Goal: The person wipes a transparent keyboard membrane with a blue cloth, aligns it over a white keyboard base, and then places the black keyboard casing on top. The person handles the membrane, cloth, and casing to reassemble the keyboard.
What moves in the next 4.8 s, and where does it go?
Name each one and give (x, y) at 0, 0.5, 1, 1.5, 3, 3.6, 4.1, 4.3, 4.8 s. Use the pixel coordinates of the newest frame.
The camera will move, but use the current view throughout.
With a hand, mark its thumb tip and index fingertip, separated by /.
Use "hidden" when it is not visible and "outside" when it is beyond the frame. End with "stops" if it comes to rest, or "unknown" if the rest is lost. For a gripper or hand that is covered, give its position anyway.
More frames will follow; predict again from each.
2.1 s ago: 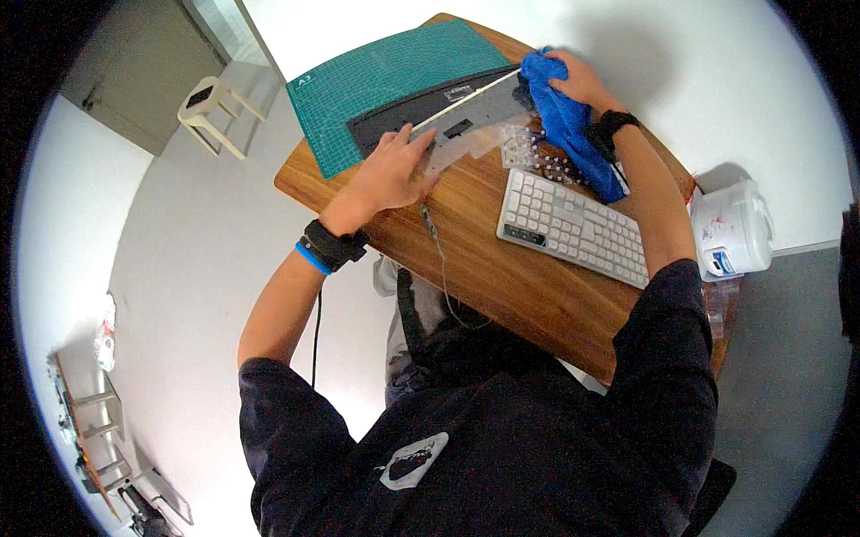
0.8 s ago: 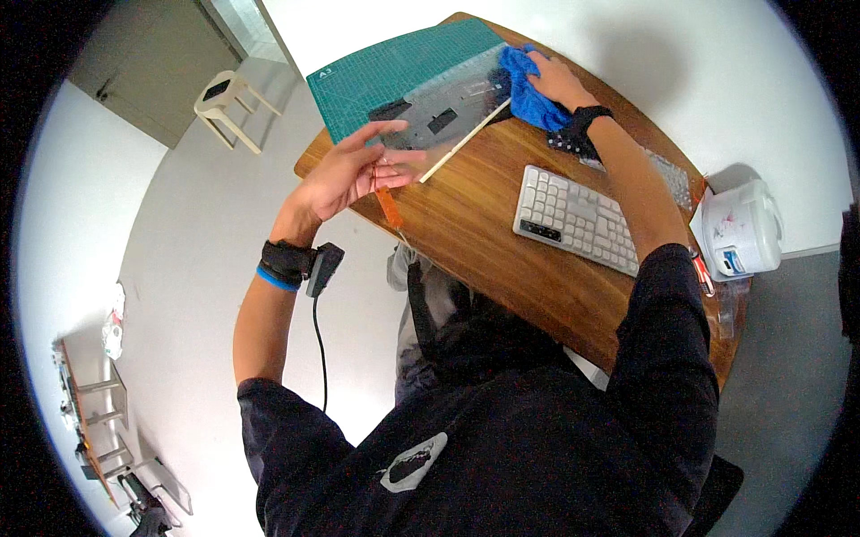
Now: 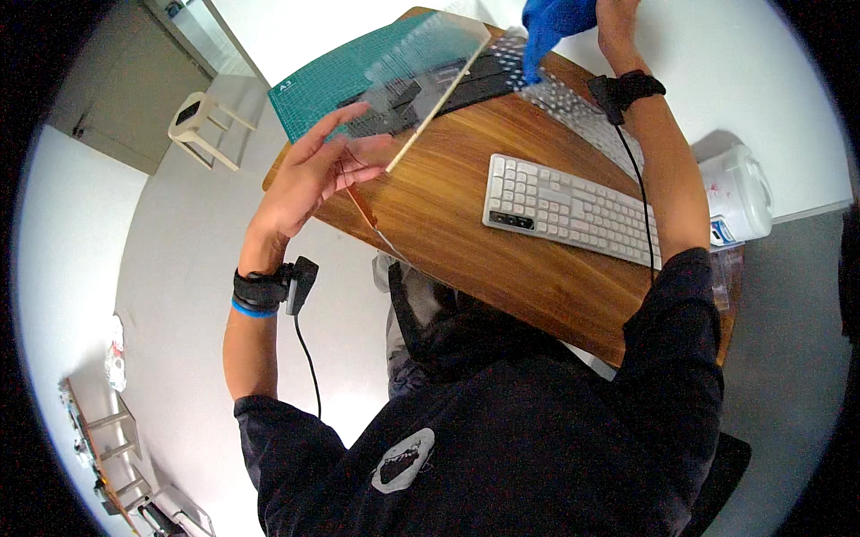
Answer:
blue cloth: (551, 21) (531, 66) stops
clear plastic sheet with cream edge and attached cable: (410, 87) (398, 75) (498, 113) (495, 116) (486, 107) (484, 105) (532, 184) (525, 208) (525, 208)
transparent keyboard membrane with circuit traces: (578, 107) (588, 119) (602, 127) (606, 121) (649, 132) (716, 122) (730, 171) (712, 128) (773, 214)
left hand: (340, 134)/(365, 108) (367, 131)/(379, 95) (414, 176)/(440, 154) (421, 186)/(442, 163) (544, 128)/(569, 97) (539, 118)/(558, 87) (576, 213)/(616, 185) (628, 210)/(638, 143) (566, 76)/(556, 57)
right hand: outside (588, 130)/(591, 102) (603, 149)/(606, 112) (605, 138)/(611, 112) (670, 141)/(675, 123) (783, 145)/(785, 144) (765, 112)/(759, 100) (739, 97)/(733, 87) (685, 75)/(694, 69)

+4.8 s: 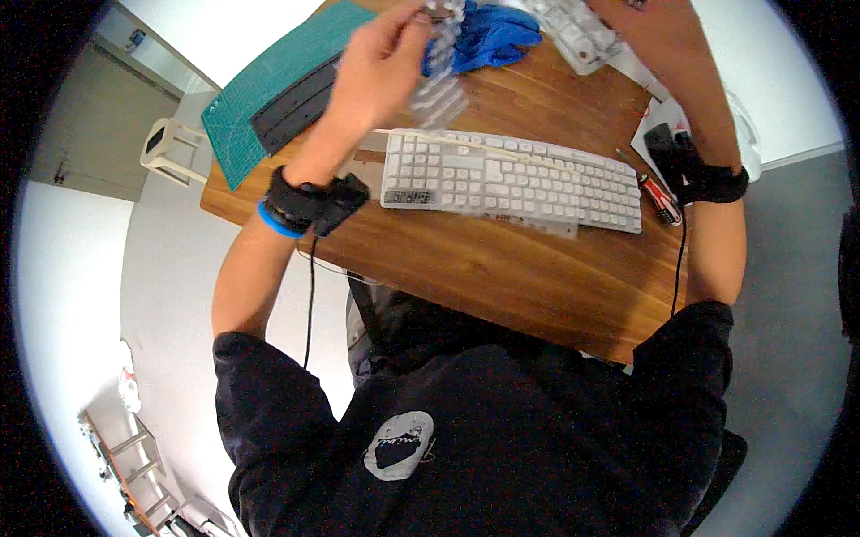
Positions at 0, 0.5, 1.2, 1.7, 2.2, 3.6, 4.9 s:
clear plastic sheet with cream edge and attached cable: (468, 179) (468, 179) (468, 179) (468, 179) (468, 179) (468, 179) (447, 187)
transparent keyboard membrane with circuit traces: (544, 20) (446, 153) (445, 190) (444, 176) (442, 178) (445, 185) (447, 188)
left hand: (430, 26)/(426, 10) (364, 126)/(373, 116) (330, 151)/(342, 137) (332, 132)/(339, 121) (328, 139)/(337, 130) (328, 149)/(335, 136) (326, 152)/(333, 138)
right hand: outside (574, 135)/(570, 126) (579, 174)/(578, 161) (577, 181)/(578, 163) (572, 183)/(573, 165) (587, 176)/(582, 166) (589, 186)/(589, 168)

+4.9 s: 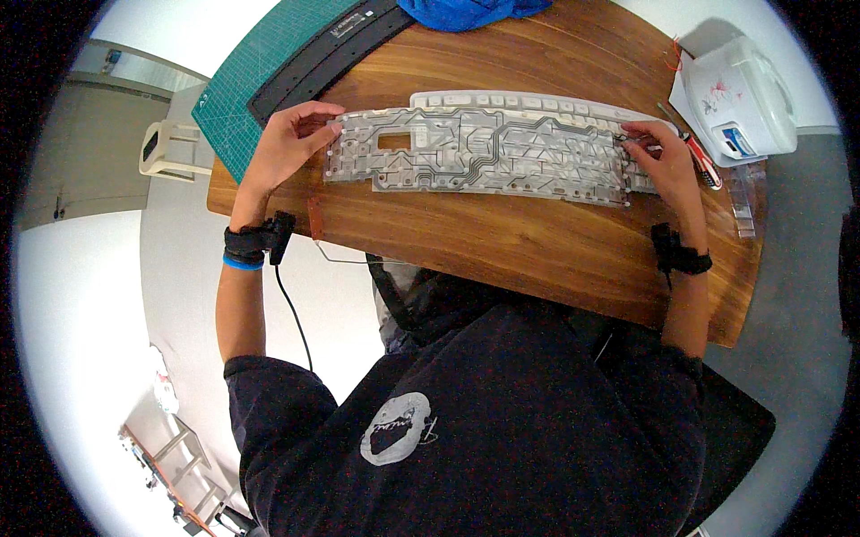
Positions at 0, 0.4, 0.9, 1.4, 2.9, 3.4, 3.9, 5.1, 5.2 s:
clear plastic sheet with cream edge and attached cable: (477, 153) (476, 154) (475, 157) (468, 183) (458, 206) (462, 205) stops
transparent keyboard membrane with circuit traces: (478, 154) (477, 155) (477, 158) (467, 185) (459, 209) (461, 208) stops
white keyboard: (540, 136) (540, 136) (540, 136) (540, 136) (563, 85) (564, 91) (564, 91) (565, 83) (562, 84)
left hand: (336, 129)/(342, 112) (335, 132)/(341, 115) (335, 134)/(340, 117) (324, 156)/(329, 142) (325, 163)/(326, 152) (318, 164)/(320, 153) (319, 164)/(321, 151) (413, 232)/(432, 173) (413, 232)/(431, 173)
right hand: (629, 146)/(627, 126) (628, 144)/(627, 130) (627, 149)/(623, 133) (617, 170)/(616, 153) (607, 149)/(602, 107) (602, 219)/(594, 176) (601, 209)/(600, 181) (617, 131)/(609, 93) (621, 131)/(614, 93)

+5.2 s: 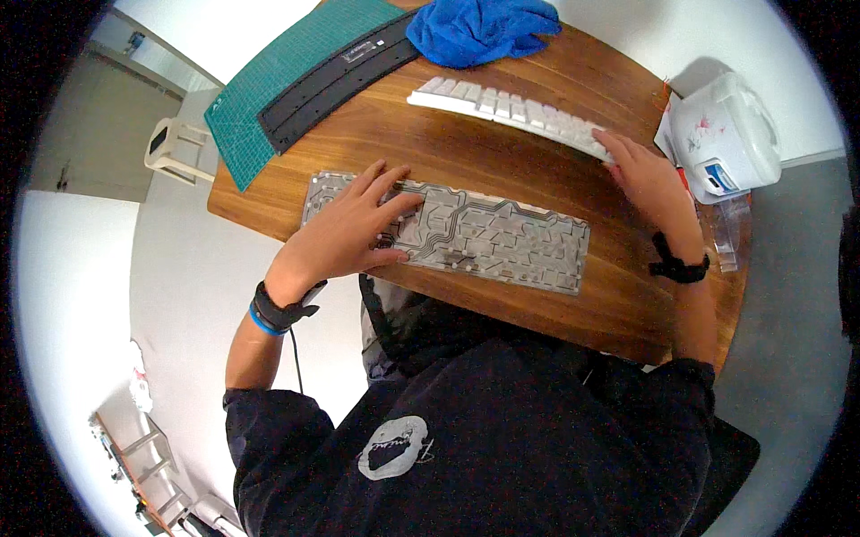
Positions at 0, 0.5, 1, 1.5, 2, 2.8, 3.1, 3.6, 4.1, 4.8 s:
clear plastic sheet with cream edge and attached cable: (449, 230) (449, 230) (456, 233) (462, 247) (467, 249) (555, 150) (557, 155) (557, 164) (553, 160) (567, 156)
transparent keyboard membrane with circuit traces: (449, 231) (449, 231) (456, 234) (459, 249) (464, 253) (562, 137) (563, 144) (563, 149) (557, 154) (571, 152)
white keyboard: (548, 121) (563, 127) (565, 148) stops
left hand: (396, 253)/(418, 198) (400, 255)/(421, 197) (357, 270)/(386, 190) (337, 254)/(389, 215) (332, 259)/(364, 217) (481, 78)/(474, 66) (481, 87)/(477, 74) (448, 108)/(430, 81) (444, 128)/(446, 123) (476, 102)/(492, 63)
right hand: (603, 167)/(598, 131) (621, 125)/(615, 114) (549, 279)/(528, 204) (542, 321)/(514, 239) (565, 288)/(546, 246) (646, 203)/(658, 172) (644, 215)/(651, 176) (643, 211)/(647, 175) stops

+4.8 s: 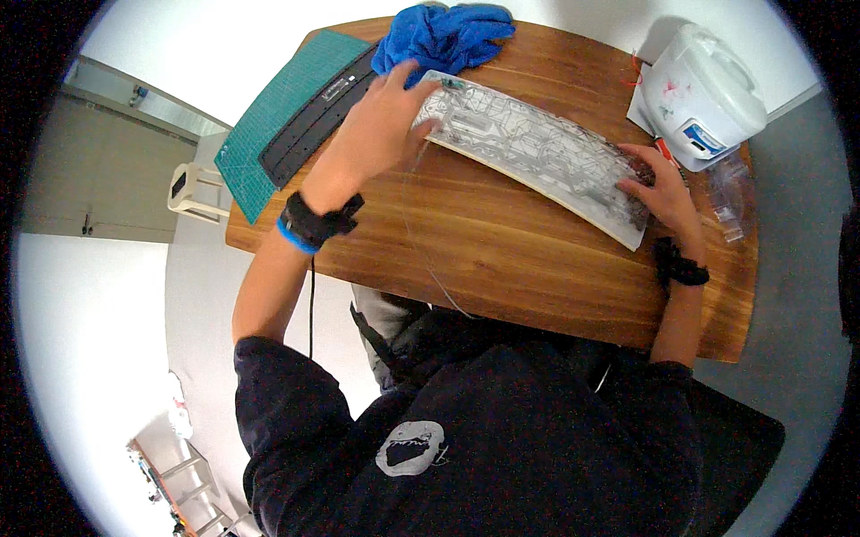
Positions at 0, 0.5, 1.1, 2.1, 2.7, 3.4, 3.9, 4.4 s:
left hand: (430, 118)/(435, 79) (427, 213)/(445, 210) (424, 148)/(433, 143) (387, 97)/(401, 85) (436, 134)/(466, 93) (416, 184)/(468, 113) (409, 184)/(464, 118) (412, 178)/(468, 106)
right hand: (624, 186)/(623, 147) (627, 186)/(625, 147) (622, 185)/(622, 146) (623, 187)/(624, 146) (624, 186)/(626, 142) (621, 237)/(605, 164) (622, 220)/(611, 162) (621, 214)/(622, 142)

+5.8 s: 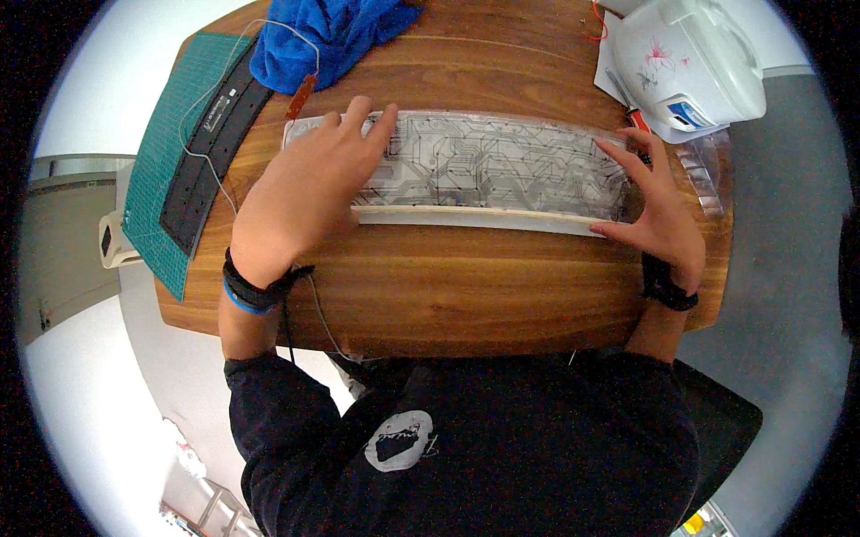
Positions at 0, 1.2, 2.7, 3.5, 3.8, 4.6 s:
clear plastic sheet with cream edge and attached cable: (470, 169) (485, 167) (471, 182) (437, 170) stops
transparent keyboard membrane with circuit traces: (473, 164) (485, 165) (474, 179) (437, 166) stops
white keyboard: (462, 172) (460, 176) (462, 179) (432, 171) stops
black keyboard casing: (212, 142) (212, 142) (212, 142) (212, 142) (212, 142) (106, 148)
left hand: (342, 194)/(390, 110) (346, 195)/(393, 112) (351, 212)/(380, 130) (321, 179)/(327, 89) (206, 230)/(175, 153) (87, 238)/(60, 194)
right hand: (603, 225)/(602, 140) (617, 166)/(619, 129) (594, 186)/(609, 152) (557, 211)/(551, 155) (560, 208)/(553, 150) unknown

